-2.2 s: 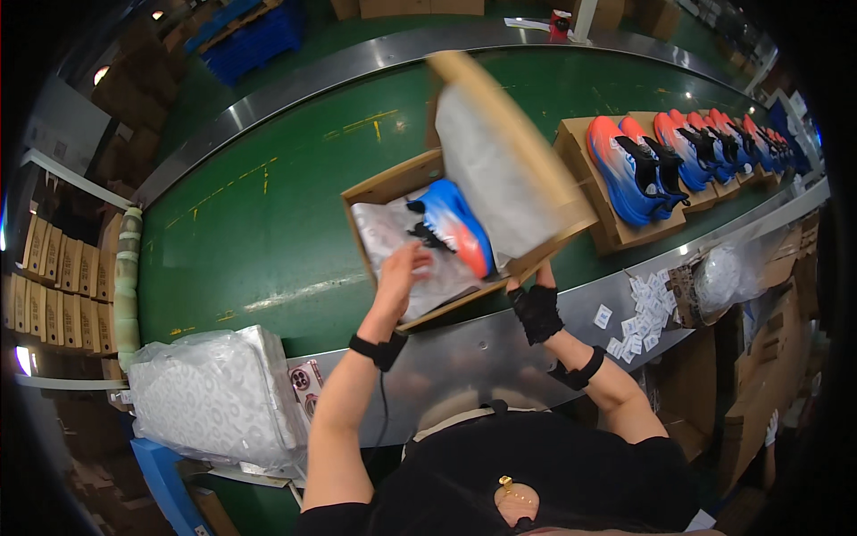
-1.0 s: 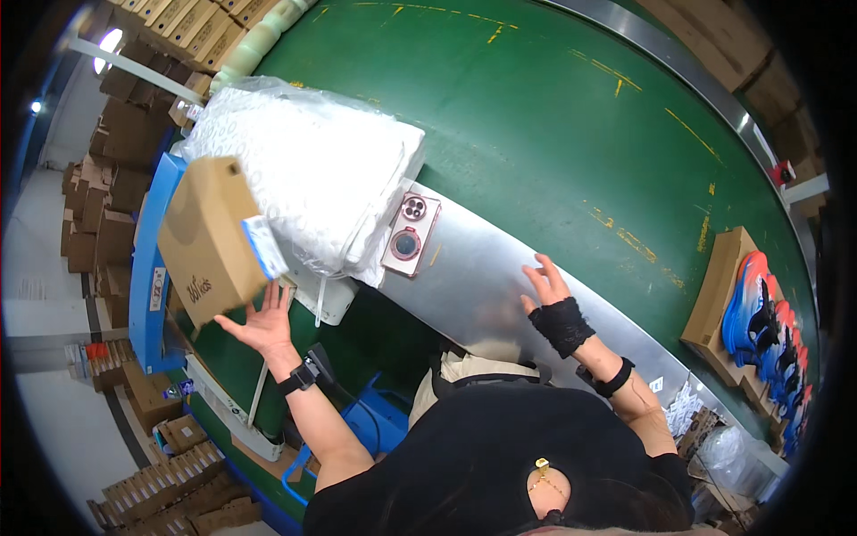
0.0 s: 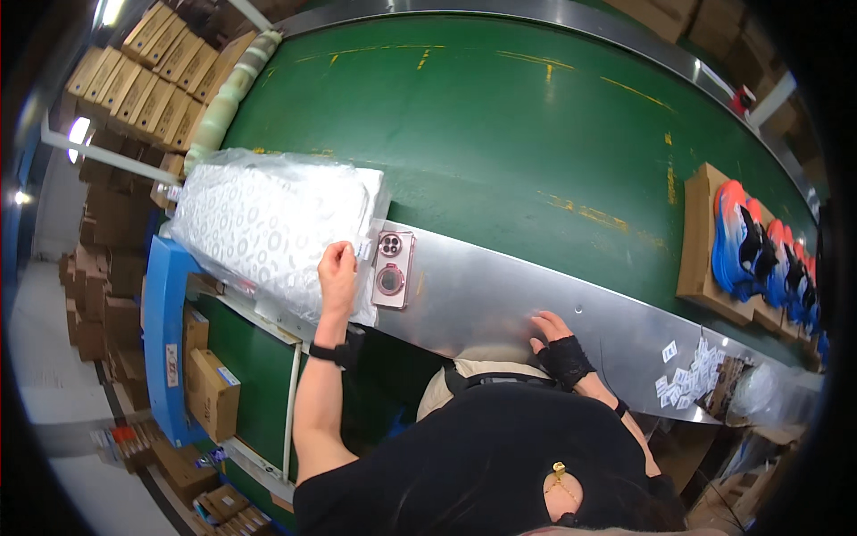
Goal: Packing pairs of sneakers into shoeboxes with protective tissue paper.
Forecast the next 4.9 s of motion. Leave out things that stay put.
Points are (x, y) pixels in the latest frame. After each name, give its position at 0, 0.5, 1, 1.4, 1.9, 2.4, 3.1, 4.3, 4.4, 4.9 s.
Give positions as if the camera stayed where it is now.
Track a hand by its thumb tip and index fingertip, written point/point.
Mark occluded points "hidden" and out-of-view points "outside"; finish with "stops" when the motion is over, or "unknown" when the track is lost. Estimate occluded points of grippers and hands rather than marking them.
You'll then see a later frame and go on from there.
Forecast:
brown 361° kids shoebox: (714, 248) (714, 248) (714, 248) (714, 248) (730, 246) (694, 251) (690, 237) stops
blue and coral sneaker: (734, 241) (734, 241) (671, 264) (558, 336) stops
blue and coral sneaker: (761, 244) (761, 244) (711, 254) (594, 302) (577, 293) stops
patterned white tissue sheet: hidden hidden hidden hidden hidden hidden hidden (604, 175) (620, 159) (654, 198)
small white desiccant packet: (359, 251) (519, 282) (547, 254) (568, 259) (624, 226) hidden hidden hidden hidden (561, 235)
left hand: (352, 249)/(354, 248) (513, 269)/(512, 272) (548, 250)/(548, 227) (561, 252)/(563, 244) (613, 216)/(618, 209) (573, 219)/(572, 206) (325, 233)/(317, 224) (588, 163)/(585, 140) (628, 173)/(622, 143) (540, 194)/(524, 155)
right hand: (534, 341)/(535, 318) (691, 264)/(707, 253) (667, 312)/(675, 283) (605, 306)/(605, 287) (651, 241)/(664, 225) (710, 324)/(709, 327) (622, 345)/(637, 333) (614, 254)/(620, 214) (647, 224)/(643, 204) (763, 315)/(764, 316)

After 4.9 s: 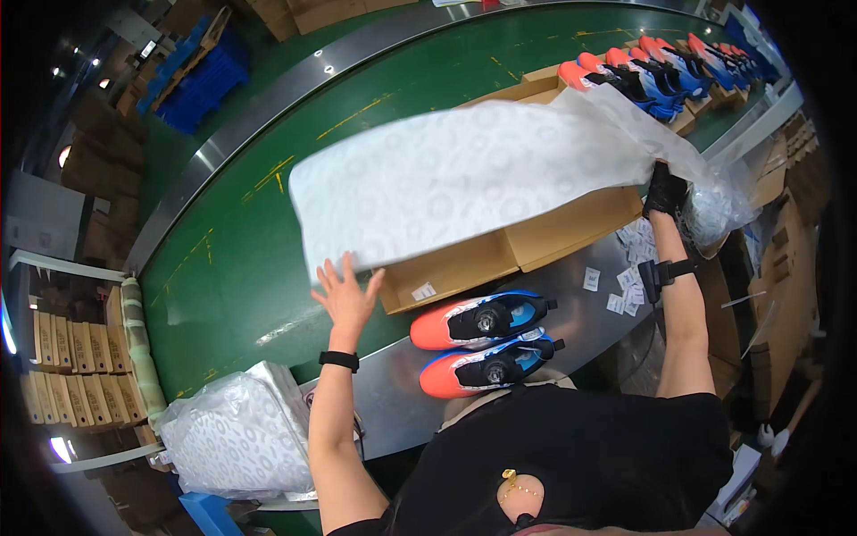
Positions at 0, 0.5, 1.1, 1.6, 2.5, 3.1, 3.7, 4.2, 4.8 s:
brown 361° kids shoebox: (482, 255) (482, 255) (482, 255) (482, 255) (482, 255) (482, 255) (437, 213) (383, 241) (364, 255)
blue and coral sneaker: (486, 367) (486, 367) (422, 249) hidden hidden hidden hidden hidden hidden
blue and coral sneaker: (478, 320) (478, 320) (478, 320) (478, 320) (470, 317) (411, 263) (401, 227) hidden hidden
patterned white tissue sheet: (475, 172) (490, 156) (487, 192) (433, 190) (433, 218) (433, 218) (433, 218) hidden hidden
left hand: (377, 274)/(341, 256) (346, 220)/(368, 230) (337, 307)/(355, 309) (405, 295)/(402, 279) (470, 356)/(450, 319) (389, 315)/(378, 295) (402, 240)/(409, 253) (350, 284)/(349, 280) (309, 320)/(325, 304)
right hand: (660, 155)/(663, 152) (589, 300)/(597, 286) (461, 282)/(465, 285) (438, 273)/(435, 246) (497, 330)/(483, 297) (500, 338)/(491, 332) (477, 291)/(476, 286) (465, 273)/(434, 262) (480, 241)/(463, 213)

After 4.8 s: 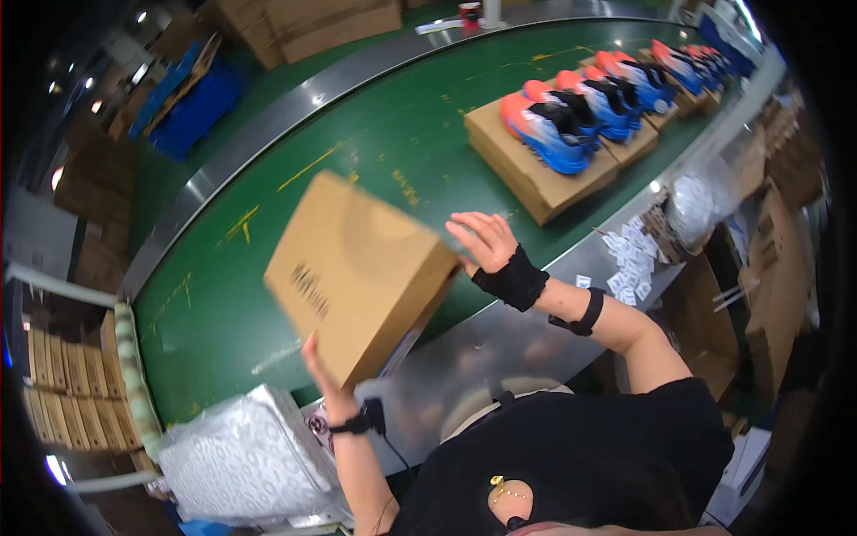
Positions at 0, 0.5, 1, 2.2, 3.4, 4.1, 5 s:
brown 361° kids shoebox: (362, 275) (322, 454) outside outside hidden hidden hidden
brown 361° kids shoebox: (538, 163) (528, 166) (411, 284) (380, 288) (506, 242) (469, 235) (472, 289)
blue and coral sneaker: (545, 134) (530, 138) (388, 271) (363, 279) (508, 385) stops
blue and coral sneaker: (564, 114) (557, 120) (424, 237) (388, 224) (476, 334) stops
left hand: (308, 342)/(323, 326) (275, 529)/(276, 518) (353, 345)/(344, 332) (358, 328)/(363, 325) (432, 226)/(417, 228) (359, 330)/(360, 330) (265, 454)/(248, 455)
right hand: (472, 256)/(455, 229) (536, 194)/(539, 207) (439, 326)/(437, 320) (381, 262)/(372, 231) (477, 280)/(482, 232) (566, 277)/(583, 255) (519, 264)/(521, 250)

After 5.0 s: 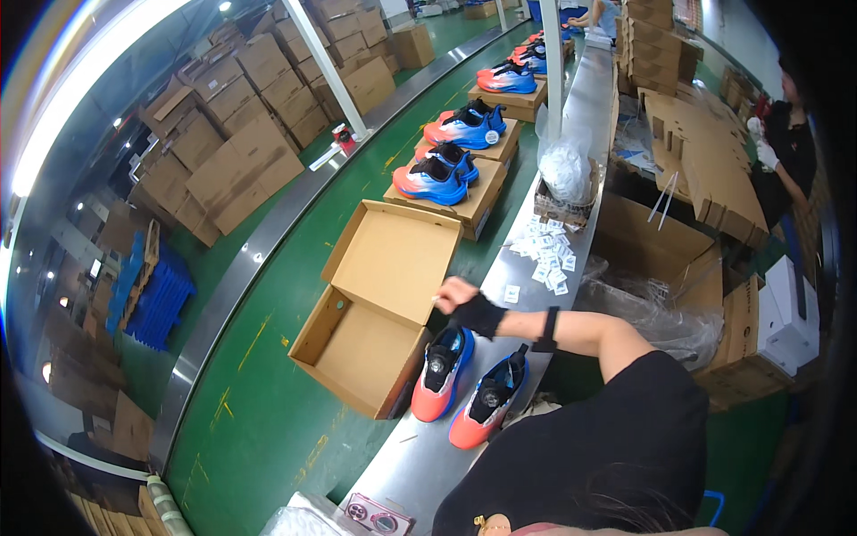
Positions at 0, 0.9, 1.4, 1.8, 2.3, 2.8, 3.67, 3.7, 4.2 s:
blue and coral sneaker: (489, 399) (489, 399) (489, 399) (489, 399) (488, 407) (347, 345) hidden hidden hidden
blue and coral sneaker: (442, 371) (442, 371) (442, 371) (442, 371) (442, 371) (442, 371) (443, 381) (442, 380) (333, 396)
patterned white tissue sheet: hidden (259, 535) (311, 336) (377, 288) (356, 302) (347, 330) (321, 347) (319, 339) (319, 339)
small white desiccant packet: (438, 299) (377, 380) (377, 380) (377, 380) hidden hidden hidden hidden hidden
left hand: outside (267, 528)/(259, 523) (337, 369)/(305, 365) (327, 425)/(311, 439) (327, 414)/(326, 413) (330, 458)/(330, 458) (389, 397)/(379, 388) (397, 403)/(384, 390) (346, 411)/(340, 406)
right hand: (440, 307)/(437, 296) (406, 444)/(356, 433) (397, 255)/(394, 248) (490, 184)/(500, 180) (536, 395)/(530, 381) (362, 358)/(371, 350) (460, 378)/(439, 352) (459, 379)/(437, 355) (389, 398)/(363, 393)

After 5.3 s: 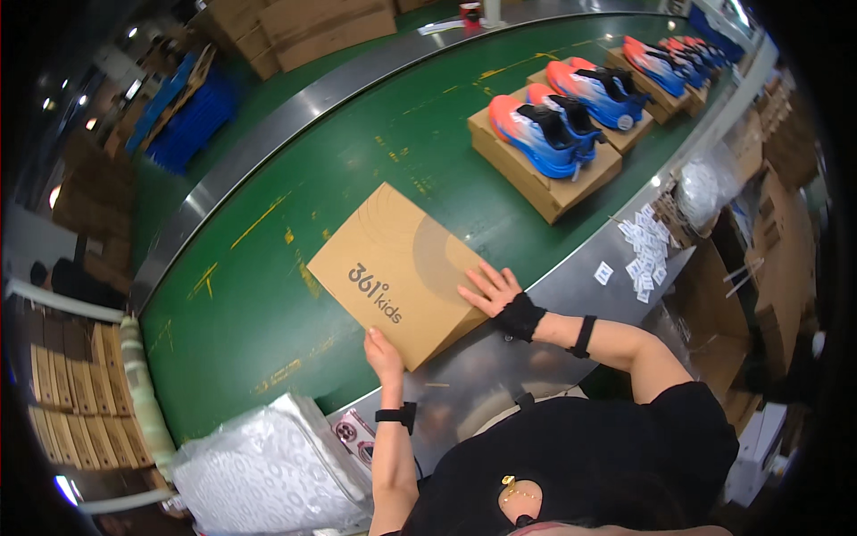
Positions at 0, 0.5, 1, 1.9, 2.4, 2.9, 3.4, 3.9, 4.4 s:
brown 361° kids shoebox: (402, 275) (351, 320) hidden hidden hidden hidden hidden hidden hidden
brown 361° kids shoebox: (546, 167) (546, 167) (546, 167) (535, 159) (506, 212) (498, 226) (487, 237) (479, 239) (524, 217)
blue and coral sneaker: (533, 137) (533, 137) (531, 144) (533, 374) stops
blue and coral sneaker: (561, 118) (561, 118) (553, 116) (492, 334) stops
patterned white tissue sheet: hidden hidden hidden hidden hidden hidden (261, 474) (271, 496) (365, 328)
small white desiccant packet: (603, 273) (603, 273) (603, 273) (603, 273) (603, 273) (591, 256) (438, 285) (438, 285) hidden
left hand: (371, 327)/(375, 324) (311, 398)/(312, 373) outside/(308, 519) (527, 299)/(506, 290) (490, 308)/(473, 323) (374, 366)/(368, 359) (306, 470)/(287, 471) (234, 504)/(234, 498) (426, 268)/(390, 244)
right hand: (486, 297)/(463, 284) (510, 241)/(500, 219) (545, 177)/(545, 163) (517, 224)/(514, 213) (629, 184)/(627, 175) (586, 259)/(585, 254) (485, 333)/(466, 311) (486, 339)/(464, 322) (464, 265)/(454, 239)

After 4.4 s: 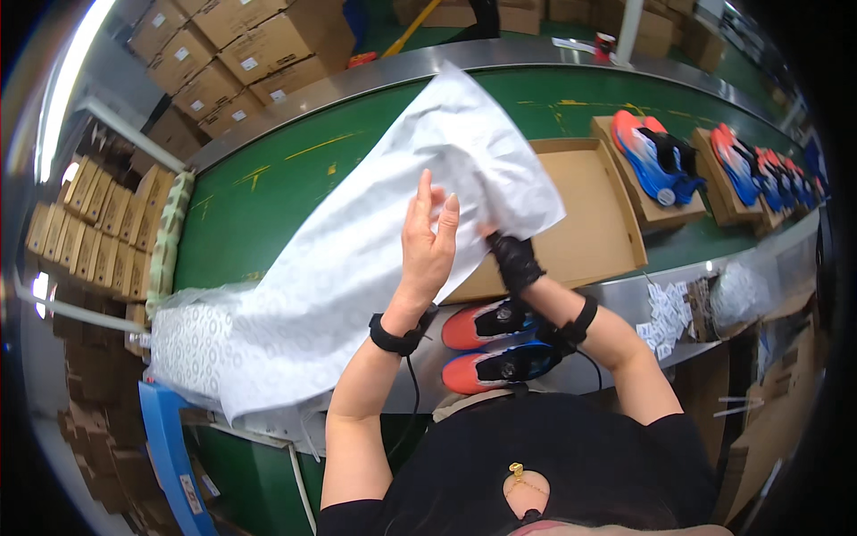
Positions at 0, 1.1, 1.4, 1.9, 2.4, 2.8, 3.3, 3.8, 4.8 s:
brown 361° kids shoebox: (569, 221) (569, 221) (569, 221) (569, 221) (569, 221) (569, 221) (569, 221) (523, 192) (505, 220)
blue and coral sneaker: (501, 367) (487, 364) (464, 229) hidden hidden hidden hidden hidden hidden
blue and coral sneaker: (487, 323) (487, 323) (487, 323) (487, 323) (487, 330) (446, 320) (404, 193) (400, 228) hidden
patterned white tissue sheet: (382, 241) (570, 193) (540, 198) (529, 194) (527, 194) (527, 194) (527, 194) (527, 194) hidden
left hand: (446, 208)/(430, 182) (428, 254)/(430, 252) (372, 243)/(371, 241) (431, 201)/(439, 204) (416, 188)/(428, 181) (454, 342)/(439, 296) (395, 179)/(417, 172) (407, 221)/(415, 225) (420, 233)/(429, 237)
right hand: (484, 230)/(488, 210) (530, 371)/(533, 362) (505, 264)/(504, 267) (504, 253)/(504, 229) (529, 341)/(532, 330) (484, 312)/(481, 306) (539, 329)/(538, 315) (546, 262)/(541, 266) (496, 278)/(483, 256)

